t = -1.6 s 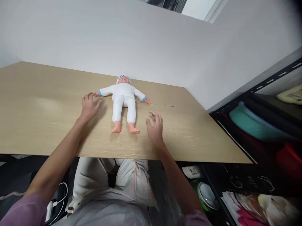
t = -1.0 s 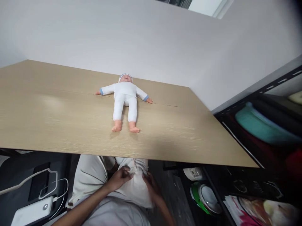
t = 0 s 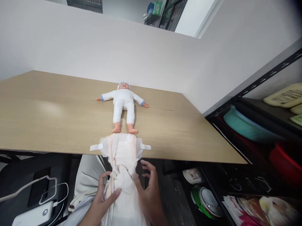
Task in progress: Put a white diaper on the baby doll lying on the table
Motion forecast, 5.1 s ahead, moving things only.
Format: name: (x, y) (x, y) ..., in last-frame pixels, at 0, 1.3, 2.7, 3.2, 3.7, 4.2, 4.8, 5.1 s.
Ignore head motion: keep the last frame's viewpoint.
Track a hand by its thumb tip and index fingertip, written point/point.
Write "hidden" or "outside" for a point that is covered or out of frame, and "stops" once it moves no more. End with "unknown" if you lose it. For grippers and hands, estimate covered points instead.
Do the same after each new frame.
baby doll in white outfit: (124, 103) (124, 103) (123, 92) (121, 92) (125, 99) (124, 101) (124, 106) (124, 106)
white diaper: (124, 179) (121, 159) hidden (122, 115) (123, 115) (123, 115) (123, 114) (125, 106)
right hand: (136, 173)/(141, 163) (115, 150)/(117, 137) unknown

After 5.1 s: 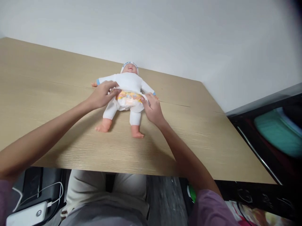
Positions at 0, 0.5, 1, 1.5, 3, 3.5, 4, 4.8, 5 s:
white diaper: (129, 101) (127, 95) (128, 108) (126, 112) (126, 110) (120, 108) stops
left hand: (119, 91)/(117, 94) (125, 82)/(120, 88) (118, 87)/(117, 86) (141, 108)/(141, 103) (137, 105)/(137, 92) (103, 106)/(98, 104) (107, 95)/(98, 102) (119, 93)/(113, 96) (112, 87)/(109, 89)
right hand: (141, 98)/(139, 101) (136, 82)/(133, 89) (148, 102)/(149, 104) (144, 110)/(148, 111) (137, 112)/(133, 99) (118, 99)/(116, 88) (111, 102)/(113, 87) (123, 94)/(118, 86) (129, 97)/(121, 94)

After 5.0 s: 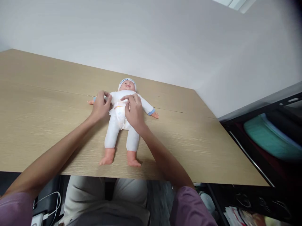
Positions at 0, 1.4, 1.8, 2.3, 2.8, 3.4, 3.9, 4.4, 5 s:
left hand: (114, 96)/(111, 98) (120, 124)/(117, 125) (122, 125)/(116, 119) (121, 120)/(115, 119) (123, 120)/(118, 119) (120, 119)/(113, 114) (119, 118)/(119, 119) (109, 118)/(110, 116) (111, 100)/(107, 93)
right hand: (129, 105)/(122, 102) (127, 129)/(125, 126) (126, 128)/(128, 123) (127, 123)/(132, 121) (126, 124)/(129, 127) (130, 122)/(133, 126) (131, 123)/(134, 127) (140, 126)/(142, 121) (142, 105)/(145, 102)

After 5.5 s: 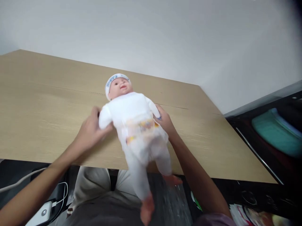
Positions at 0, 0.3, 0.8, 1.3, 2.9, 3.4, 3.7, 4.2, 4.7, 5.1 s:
baby doll in white outfit: (137, 129) outside outside outside (116, 209) outside outside outside outside outside
white diaper: (144, 139) outside outside (138, 219) (152, 220) (146, 204) (144, 196) (139, 182) (136, 190) (136, 190)
left hand: (113, 125)/(103, 118) outside/(89, 216) outside/(85, 223) outside/(134, 223) (144, 213)/(145, 196) outside/(141, 214) outside/(140, 222) outside outside outside
right hand: (148, 112)/(147, 107) (156, 192)/(146, 178) (131, 193)/(126, 182) (137, 184)/(139, 189) outside unknown

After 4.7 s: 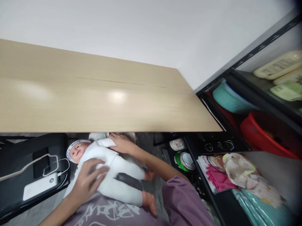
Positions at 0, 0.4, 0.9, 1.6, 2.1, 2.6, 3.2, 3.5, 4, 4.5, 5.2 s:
baby doll in white outfit: (104, 167) (103, 173) (121, 144) (116, 109) (114, 84) (112, 77) stops
white diaper: (126, 138) (126, 138) (126, 138) (126, 138) (126, 138) (126, 138) (126, 138) (126, 138) (126, 138) (127, 148) (114, 151)
left hand: (102, 172)/(106, 169) (84, 190)/(77, 182) (91, 141)/(89, 129) (98, 102)/(90, 99) (100, 80)/(91, 74) (100, 76)/(92, 72) (91, 80)/(85, 67) (87, 83)/(78, 72) (120, 153)/(119, 148) (130, 149)/(128, 152) (114, 153)/(107, 148)
right hand: (109, 146)/(108, 142) (106, 150)/(104, 143) (139, 126)/(140, 122) (134, 102)/(136, 99) (129, 83)/(132, 81) (128, 80)/(131, 75) (133, 85)/(139, 77) (132, 89)/(140, 81) (136, 149)/(134, 146) unknown

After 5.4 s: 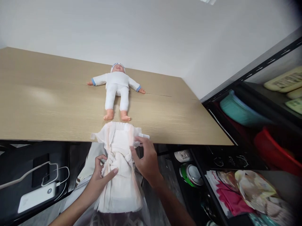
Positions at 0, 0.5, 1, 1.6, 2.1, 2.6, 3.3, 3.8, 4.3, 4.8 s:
baby doll in white outfit: (117, 87) (117, 87) (117, 87) (117, 80) (118, 75) (114, 77) (117, 86) stops
white diaper: (120, 164) (117, 155) (116, 145) (118, 140) (117, 121) (115, 104) (115, 104) (115, 104) (115, 104) (118, 90)
left hand: (116, 166)/(106, 159) (104, 154)/(109, 144) (115, 114)/(126, 115) (128, 93)/(132, 86) (125, 81)/(130, 73) (126, 85)/(130, 79) (101, 105)/(108, 104) (97, 106)/(109, 105) (108, 114)/(110, 105) (109, 82)/(108, 84)
right hand: (131, 146)/(131, 139) (110, 136)/(109, 123) (110, 136)/(109, 124) (109, 119)/(108, 109) unknown

